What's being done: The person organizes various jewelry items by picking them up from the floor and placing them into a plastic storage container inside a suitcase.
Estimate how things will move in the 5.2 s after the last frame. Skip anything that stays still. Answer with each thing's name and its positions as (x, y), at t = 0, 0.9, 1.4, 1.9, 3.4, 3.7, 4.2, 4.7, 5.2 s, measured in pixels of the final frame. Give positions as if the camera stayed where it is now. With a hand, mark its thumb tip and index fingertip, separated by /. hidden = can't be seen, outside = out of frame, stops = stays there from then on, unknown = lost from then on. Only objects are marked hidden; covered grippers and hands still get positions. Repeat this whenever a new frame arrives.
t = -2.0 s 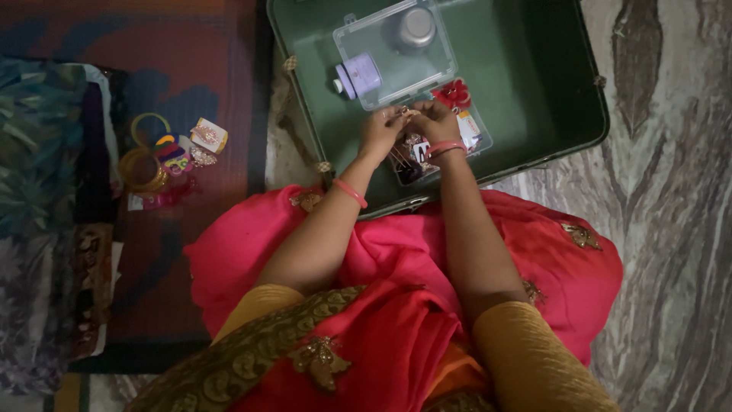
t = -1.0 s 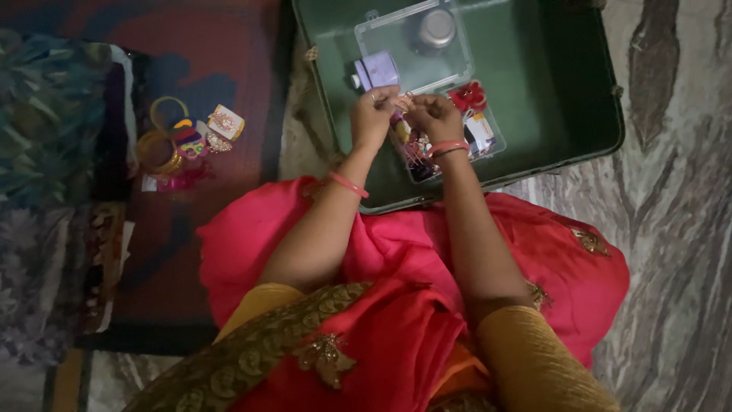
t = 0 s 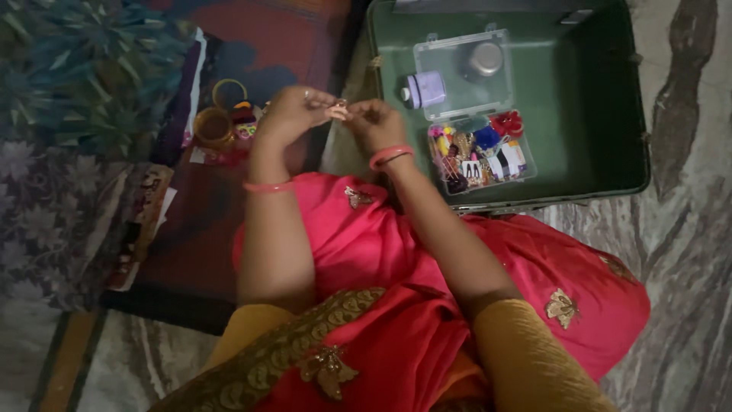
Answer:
small rose-gold hair clip: (339, 111) (263, 144) (257, 148) (253, 149) (268, 167) stops
left hand: (329, 114)/(331, 102) (264, 142)/(265, 139) (258, 140)/(258, 142) (253, 134)/(253, 138) (398, 96)/(388, 91) (443, 120)/(442, 121) (439, 148)/(450, 137) (430, 152)/(442, 142) (433, 153)/(444, 145)
right hand: (349, 117)/(352, 112) (277, 141)/(282, 135) (270, 148)/(270, 143) (275, 156)/(271, 150) (393, 128)/(397, 101) (436, 136)/(440, 121) (449, 150)/(451, 146) (439, 155)/(447, 156) (445, 159)/(442, 153)

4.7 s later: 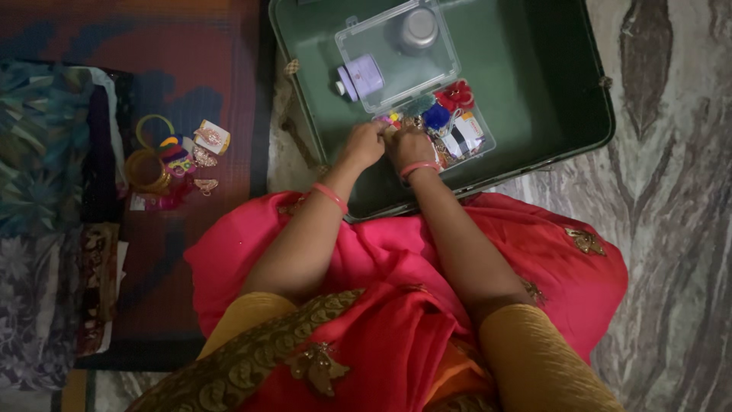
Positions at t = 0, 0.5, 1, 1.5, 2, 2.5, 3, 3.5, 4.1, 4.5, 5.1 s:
yellow clip with round ornament: hidden hidden hidden hidden hidden hidden (389, 124) (385, 121) (344, 114) (280, 122) (212, 160)
left hand: (377, 136)/(387, 124) (381, 137)/(391, 128) (384, 135)/(386, 124) (384, 137)/(389, 126) (383, 138)/(390, 128) (383, 132)/(384, 123) (386, 127)/(391, 118) (384, 117)/(385, 116) (343, 110)/(350, 104) (278, 120)/(282, 113) (213, 159)/(215, 157)
right hand: (388, 138)/(396, 137) (393, 141)/(390, 136) (389, 142)/(386, 130) (392, 135)/(397, 134) (394, 140)/(395, 138) (391, 130)/(392, 123) (393, 128)/(395, 113) (391, 120)/(392, 112) (362, 110)/(359, 103) (302, 117)/(300, 109) (232, 152)/(230, 146)

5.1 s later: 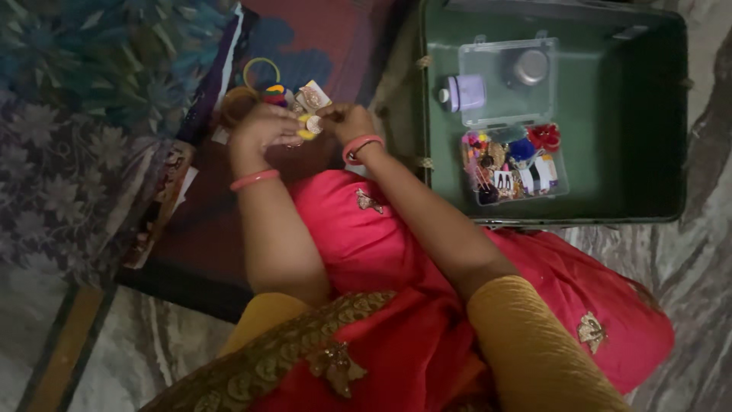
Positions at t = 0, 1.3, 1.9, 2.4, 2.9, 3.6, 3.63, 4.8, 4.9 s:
yellow clip with round ornament: (310, 126) hidden (304, 139) stops
left hand: (299, 122)/(299, 120) (347, 84)/(341, 86) (490, 125)/(484, 120) (484, 169)/(498, 159) (478, 176)/(491, 167) (482, 166)/(486, 155) (482, 165)/(486, 154) (486, 146)/(487, 140) (483, 144)/(486, 139)
right hand: (322, 122)/(321, 115) (354, 93)/(350, 83) (493, 128)/(493, 119) (498, 167)/(500, 162) (493, 173)/(499, 171) (490, 169)/(498, 158) (491, 168)/(499, 157) (515, 152)/(511, 149) (513, 150)/(509, 147)

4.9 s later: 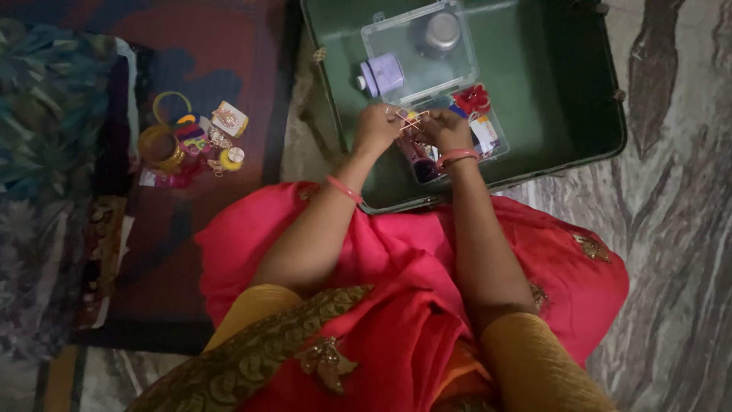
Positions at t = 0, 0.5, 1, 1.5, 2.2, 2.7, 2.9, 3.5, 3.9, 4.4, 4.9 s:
gold crisscross hair claw: (409, 121) (367, 104) (282, 105) (227, 124) (233, 136) (234, 138) (234, 138) (234, 142) stops
left hand: (400, 119)/(402, 114) (358, 106)/(361, 96) (279, 109)/(280, 98) (225, 122)/(226, 111) (217, 124)/(218, 127) (219, 123)/(220, 126) (223, 119)/(222, 125) (257, 85)/(250, 91) (306, 66)/(305, 72) (402, 94)/(398, 83) (425, 134)/(426, 119)
right hand: (426, 117)/(423, 116) (387, 101)/(384, 100) (308, 95)/(307, 94) (250, 120)/(252, 120) (254, 137)/(256, 138) (252, 142)/(251, 141) (253, 140)/(253, 133) (257, 111)/(259, 104) (297, 91)/(302, 77) (394, 102)/(399, 95) (418, 138)/(416, 131)

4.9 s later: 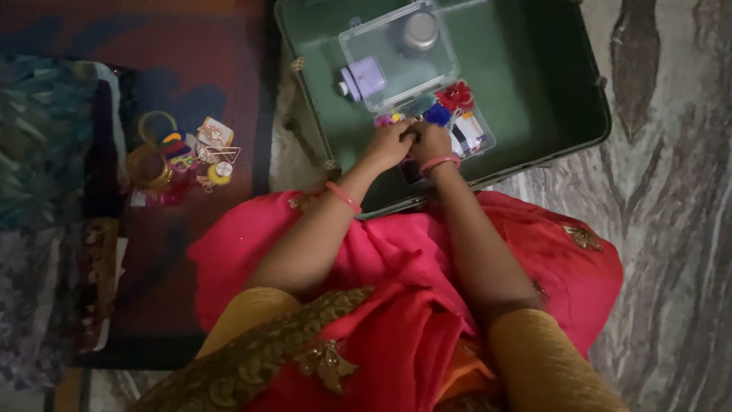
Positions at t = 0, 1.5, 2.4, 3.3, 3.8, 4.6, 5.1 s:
pink ribbed hair clip: hidden hidden (396, 124) (364, 113) (316, 115) (233, 135) (214, 155)
left hand: (414, 133)/(414, 118) (392, 143)/(403, 127) (388, 125)/(386, 114) (352, 112)/(351, 102) (303, 119)/(304, 107) (223, 139)/(226, 132) (204, 144)/(200, 149)
right hand: (408, 137)/(405, 130) (396, 144)/(412, 128) (414, 121)/(413, 115) (387, 117)/(387, 104) (340, 118)/(342, 102) (256, 141)/(258, 123) (226, 165)/(226, 146)

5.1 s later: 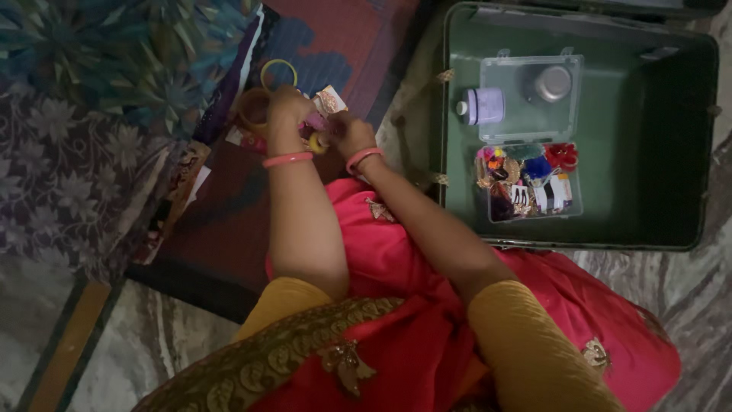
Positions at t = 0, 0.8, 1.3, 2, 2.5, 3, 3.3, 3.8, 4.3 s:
small orange hair clip: hidden hidden hidden hidden (500, 167) (508, 172) (510, 170) (515, 161) (488, 141)
left hand: (310, 108)/(302, 110) (345, 81)/(329, 82) (485, 108)/(461, 104) (514, 188)/(514, 179) (497, 190)/(506, 182) (501, 173)/(504, 169) (502, 164)/(506, 162) (513, 152)/(515, 149) (480, 130)/(483, 130)
right hand: (325, 136)/(331, 118) (331, 121)/(336, 110) (464, 127)/(469, 110) (515, 185)/(520, 178) (505, 188)/(510, 181) (519, 179)/(520, 172) (522, 178)/(523, 168) (527, 172)/(526, 160) (500, 154)/(501, 144)

